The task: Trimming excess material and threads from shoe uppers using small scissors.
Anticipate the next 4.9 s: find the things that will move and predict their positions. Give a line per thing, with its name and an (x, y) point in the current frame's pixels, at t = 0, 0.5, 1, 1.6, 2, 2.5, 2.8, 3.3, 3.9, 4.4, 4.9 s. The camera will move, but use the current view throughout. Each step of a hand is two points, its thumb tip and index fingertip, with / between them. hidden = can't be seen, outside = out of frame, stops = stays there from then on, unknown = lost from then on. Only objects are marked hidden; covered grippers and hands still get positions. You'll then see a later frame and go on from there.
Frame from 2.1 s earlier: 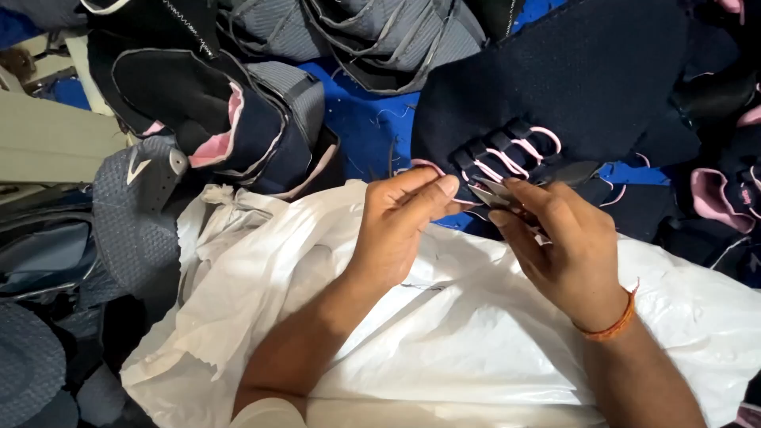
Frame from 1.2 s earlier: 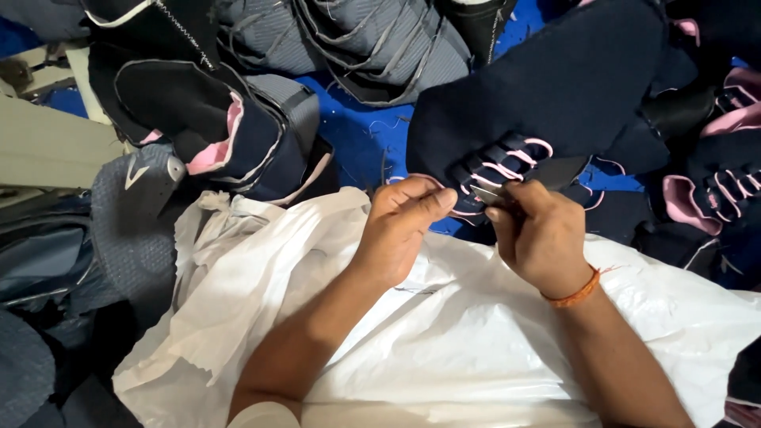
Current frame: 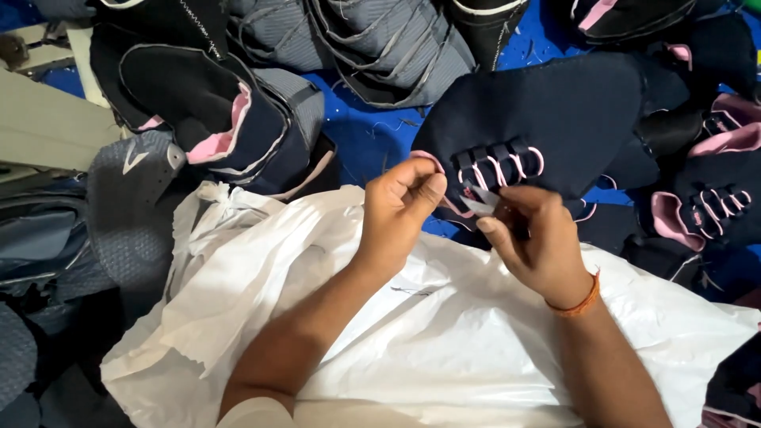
small red-handled thread snips: (489, 206) (480, 202) (476, 209) (586, 202) (571, 181) (578, 174) (585, 160) (556, 175) (546, 189) (555, 172) (559, 185)
navy shoe upper with pink laces: (523, 137) (519, 142) (516, 144) (465, 119) (494, 140) (498, 127) (510, 155) (488, 174) (484, 163) (482, 166) (477, 162)
left hand: (442, 179)/(446, 181) (450, 183)/(450, 183) (447, 184)/(449, 185) (377, 150)/(389, 137) (442, 184)/(459, 175) (462, 190)/(457, 172) (470, 222)/(462, 165) (467, 219)/(470, 163) (478, 219)/(469, 186) (480, 225)/(482, 205) (488, 237)/(509, 219)
right hand: (474, 226)/(503, 200) (474, 218)/(495, 200) (475, 218)/(495, 205) (540, 202)/(579, 186) (516, 184)/(521, 179) (524, 172)/(534, 174) (560, 161)/(562, 180) (522, 187)/(519, 193) (514, 201)/(507, 190) (542, 188)/(524, 180) (528, 207)/(516, 187)

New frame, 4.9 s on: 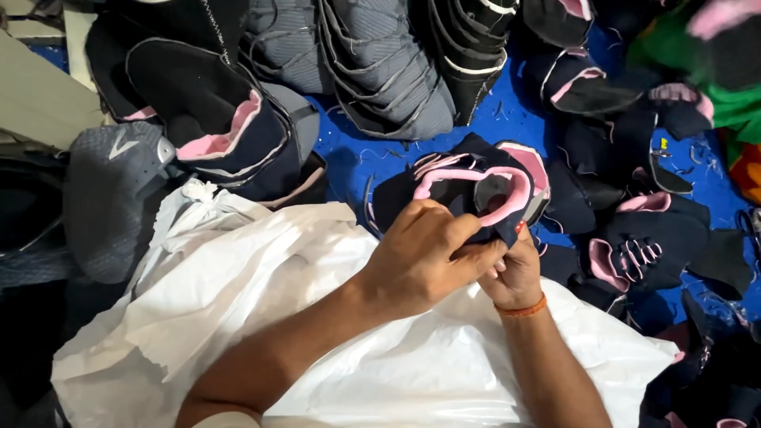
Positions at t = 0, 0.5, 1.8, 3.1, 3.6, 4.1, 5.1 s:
small red-handled thread snips: (524, 221) (522, 225) (544, 237) hidden (514, 231) (517, 227) (509, 223)
navy shoe upper with pink laces: (464, 190) (464, 188) (500, 199) (457, 191) (472, 191) (478, 192) (469, 192)
left hand: (479, 261)/(503, 246) (475, 258)/(498, 247) (453, 226)/(441, 219) (481, 255)/(488, 223) (477, 251)/(482, 223) (478, 250)/(475, 219) (470, 242)/(466, 216)
right hand: (496, 237)/(487, 218) (496, 236)/(487, 225) (508, 237)/(507, 233) (482, 243)/(478, 243) (497, 237)/(486, 223) (504, 230)/(488, 223) (492, 228)/(479, 215)

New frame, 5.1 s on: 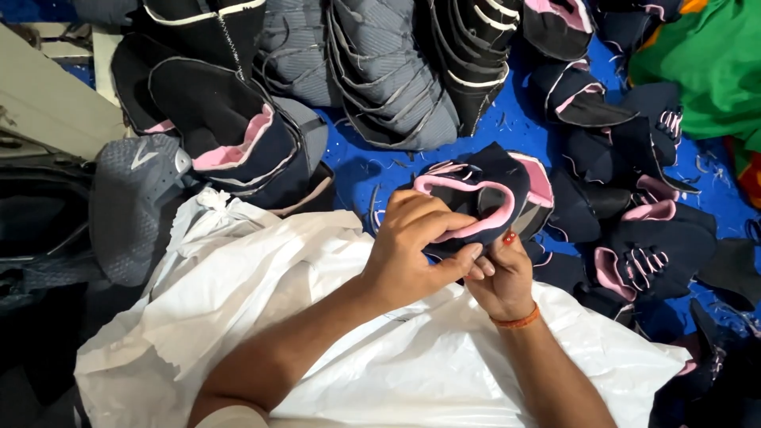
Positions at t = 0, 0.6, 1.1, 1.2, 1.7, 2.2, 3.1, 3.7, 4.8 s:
small red-handled thread snips: (515, 231) (527, 239) (544, 245) (546, 243) (539, 232) (523, 213) (521, 214) (515, 226) (511, 214)
navy shoe upper with pink laces: (473, 200) (487, 201) (504, 204) (505, 203) (495, 203) (475, 186) (472, 184) (477, 199) (559, 158)
left hand: (473, 249)/(469, 224) (471, 244)/(457, 213) (463, 248)/(465, 225) (461, 244)/(464, 222) (438, 212)/(460, 209) (465, 224)/(470, 202) (469, 228)/(474, 211) (453, 223)/(463, 210) (545, 229)/(510, 222)
right hand: (498, 235)/(485, 222) (507, 235)/(491, 233) (516, 246)/(499, 233) (517, 246)/(500, 232) (515, 233)/(499, 225) (510, 212)/(492, 211) (507, 218)/(493, 215) (491, 230)/(486, 228) (488, 204)/(493, 194)

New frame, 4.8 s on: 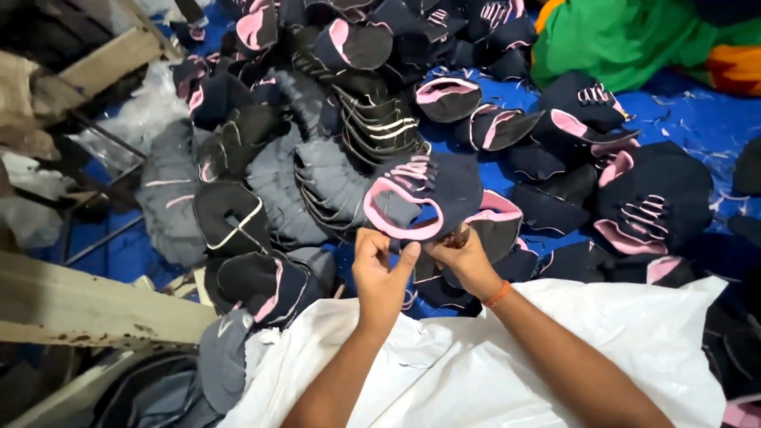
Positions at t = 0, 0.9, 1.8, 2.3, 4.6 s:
small red-handled thread snips: (453, 239) hidden hidden (499, 212) hidden
navy shoe upper with pink laces: (426, 194) (421, 182) (436, 188) (434, 192) (515, 140)
left hand: (417, 245)/(393, 255) (458, 270)/(454, 269) (439, 250)/(407, 255) (425, 260)/(402, 258) (530, 191)/(521, 158)
right hand: (429, 243)/(430, 235) (417, 280)/(413, 264) (476, 207)/(457, 219) (481, 208)/(470, 210) (397, 195)/(395, 212)

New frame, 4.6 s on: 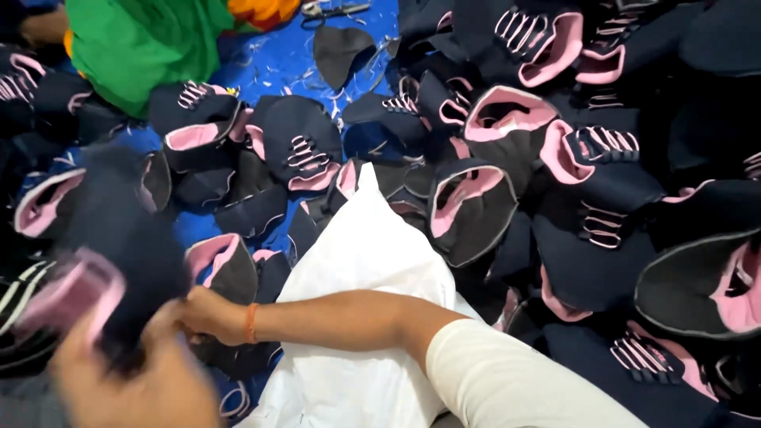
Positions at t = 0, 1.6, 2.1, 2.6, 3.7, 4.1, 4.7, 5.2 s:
small red-handled thread snips: hidden (242, 249) (234, 259) (266, 221) (233, 314) (222, 339) (225, 335) (231, 326)
navy shoe upper with pink laces: (224, 271) (224, 271) (224, 271) (273, 253) (214, 383) (204, 390) (209, 383) (213, 378)
right hand: (161, 322)/(181, 334) (225, 267)/(233, 272) (220, 280)/(228, 284) (237, 223)/(243, 230) (233, 349)/(228, 326) (238, 383)/(200, 345) (241, 376)/(202, 347) (244, 365)/(208, 332)

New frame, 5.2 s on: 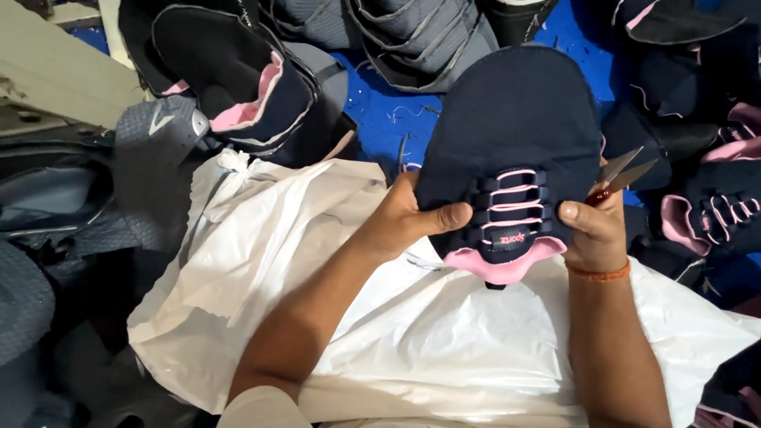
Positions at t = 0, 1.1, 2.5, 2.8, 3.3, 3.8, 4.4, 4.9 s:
small red-handled thread snips: (610, 184) (609, 188) (489, 205) (482, 215) (478, 219) (476, 221) (534, 195) (579, 174)
navy shoe upper with pink laces: (509, 164) (505, 179) (463, 182) (459, 189) (466, 194) (456, 197) (459, 162) (472, 165)
left hand: (467, 213)/(479, 183) (464, 224)/(478, 194) (463, 173)/(453, 154) (463, 181)/(460, 160) (467, 193)/(470, 166) (463, 190)/(459, 171) (407, 131)/(413, 121) (414, 137)/(419, 119)
right hand: (558, 207)/(560, 144) (555, 215)/(560, 160) (485, 216)/(497, 189) (470, 234)/(488, 208) (470, 237)/(485, 216) (468, 239)/(485, 216) (524, 170)/(511, 142) (545, 203)/(533, 149)

